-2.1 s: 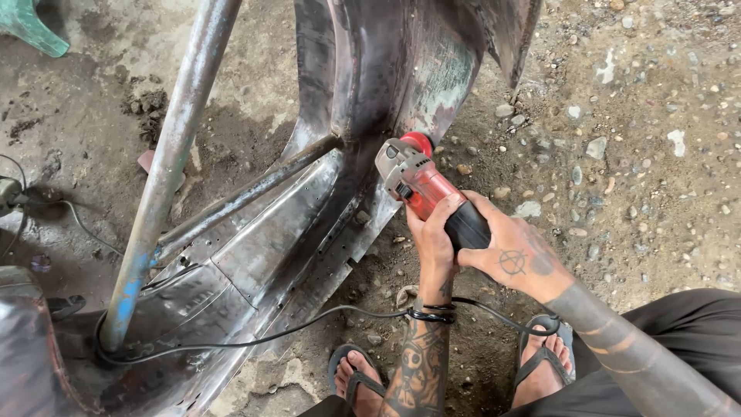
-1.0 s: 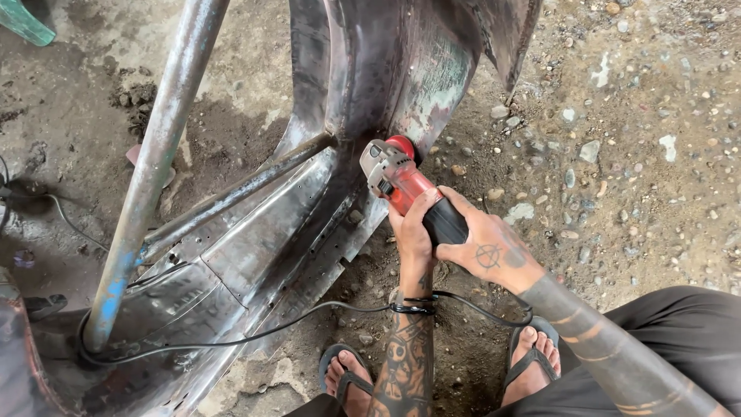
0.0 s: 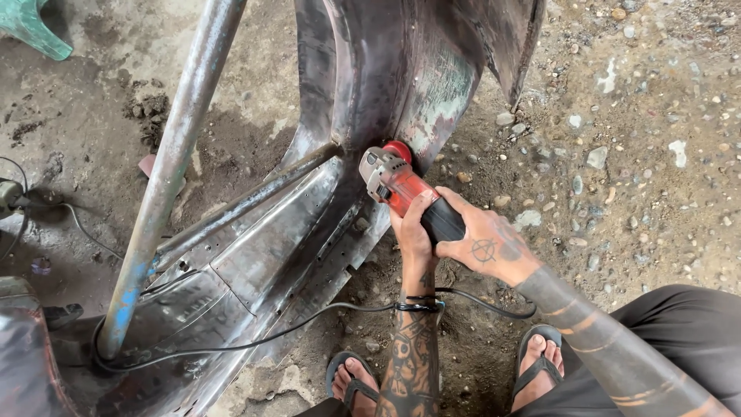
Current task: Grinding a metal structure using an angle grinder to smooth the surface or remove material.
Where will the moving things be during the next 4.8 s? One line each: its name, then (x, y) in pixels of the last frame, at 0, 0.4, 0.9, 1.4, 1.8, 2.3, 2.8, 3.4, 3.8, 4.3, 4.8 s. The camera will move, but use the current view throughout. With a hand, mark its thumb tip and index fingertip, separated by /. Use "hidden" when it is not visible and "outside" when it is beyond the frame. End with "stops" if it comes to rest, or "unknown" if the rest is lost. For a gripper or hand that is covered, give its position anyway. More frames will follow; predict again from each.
red and black angle grinder: (410, 191) (415, 189) (414, 192) (405, 204) (412, 205) (425, 208) (426, 213) (425, 215) (426, 214) (418, 211) (420, 211)
left hand: (430, 192)/(417, 191) (441, 190)/(422, 186) (442, 193)/(422, 188) (431, 205)/(413, 200) (443, 209)/(419, 202) (459, 213)/(429, 203) (461, 218)/(433, 208) (452, 221)/(428, 213) (454, 219)/(432, 213) (444, 216)/(426, 211) (444, 217)/(427, 211)
right hand: (434, 249)/(442, 189) (435, 249)/(446, 186) (436, 252)/(447, 191) (425, 258)/(433, 202) (433, 263)/(443, 205) (450, 268)/(457, 205) (452, 273)/(457, 210) (451, 274)/(456, 214) (453, 273)/(461, 213) (442, 270)/(453, 211) (441, 269)/(453, 211)

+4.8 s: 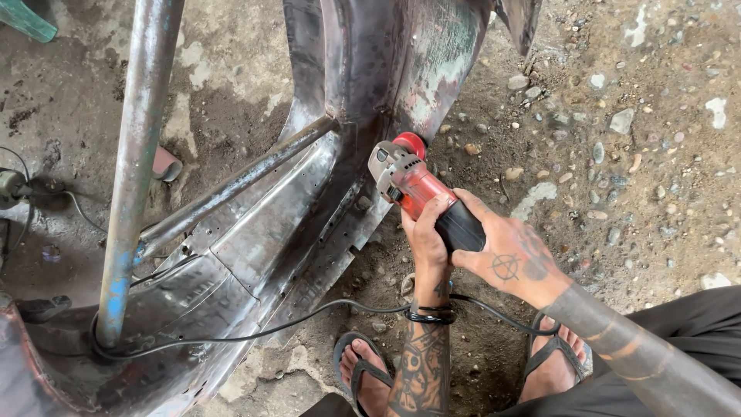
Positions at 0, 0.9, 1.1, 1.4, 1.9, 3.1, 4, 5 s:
left hand: (450, 196)/(431, 190) (443, 200)/(429, 193) (434, 198)/(426, 192) (428, 196)/(423, 193) (430, 199)/(428, 187) (441, 203)/(448, 189) (436, 200)/(440, 184) (434, 200)/(440, 183)
right hand: (446, 254)/(459, 189) (451, 253)/(457, 190) (449, 252)/(453, 190) (444, 258)/(447, 198) (451, 260)/(455, 195) (459, 257)/(470, 189) (454, 254)/(465, 186) (454, 253)/(466, 184)

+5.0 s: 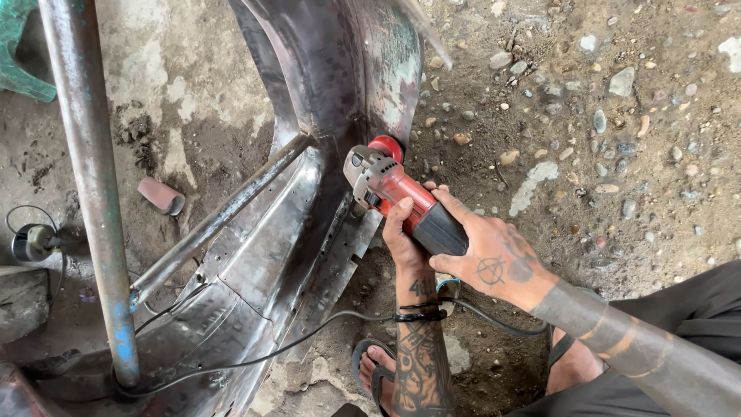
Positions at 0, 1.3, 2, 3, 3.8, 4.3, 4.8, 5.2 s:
red and black angle grinder: (403, 196) (399, 200) (397, 194) (396, 201) (397, 198) (397, 200) (403, 192) (389, 206)
left hand: (416, 204)/(423, 183) (412, 208)/(419, 188) (408, 202)/(417, 181) (404, 207)/(413, 185) (411, 205)/(420, 184) (409, 206)/(417, 185) (415, 202)/(422, 177) (402, 207)/(412, 190)
right hand: (434, 261)/(441, 186) (430, 260)/(432, 191) (427, 257)/(430, 186) (421, 263)/(427, 194) (423, 263)/(430, 190) (423, 263)/(428, 193) (434, 261)/(439, 185) (412, 261)/(417, 196)

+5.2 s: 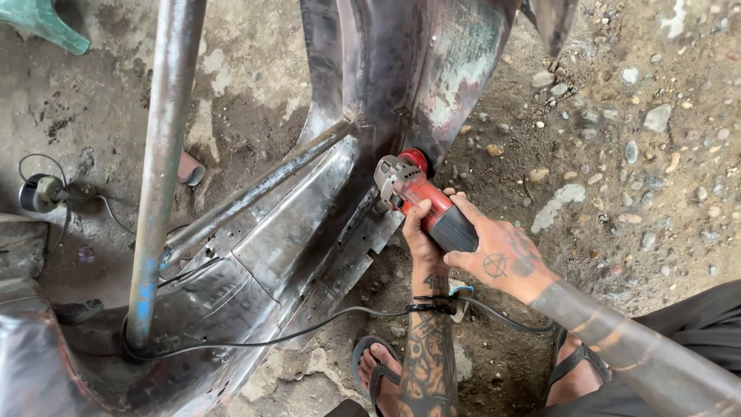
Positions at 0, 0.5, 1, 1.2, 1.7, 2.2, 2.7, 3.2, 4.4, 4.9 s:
red and black angle grinder: (424, 200) (413, 203) (425, 202) (429, 198) (431, 202) (431, 206) (433, 205) (438, 205) stops
left hand: (435, 204)/(444, 190) (423, 205)/(441, 189) (445, 206)/(454, 190) (448, 206)/(459, 188) (444, 210)/(456, 191) (444, 213)/(462, 193) (450, 212)/(461, 196) (458, 212)/(465, 197) (451, 217)/(463, 204) (445, 217)/(464, 201)
right hand: (446, 256)/(457, 194) (430, 258)/(450, 202) (433, 267)/(454, 200) (445, 261)/(464, 196) (456, 263)/(467, 198) (455, 264)/(471, 201) (458, 270)/(471, 202) (461, 271)/(476, 203) stops

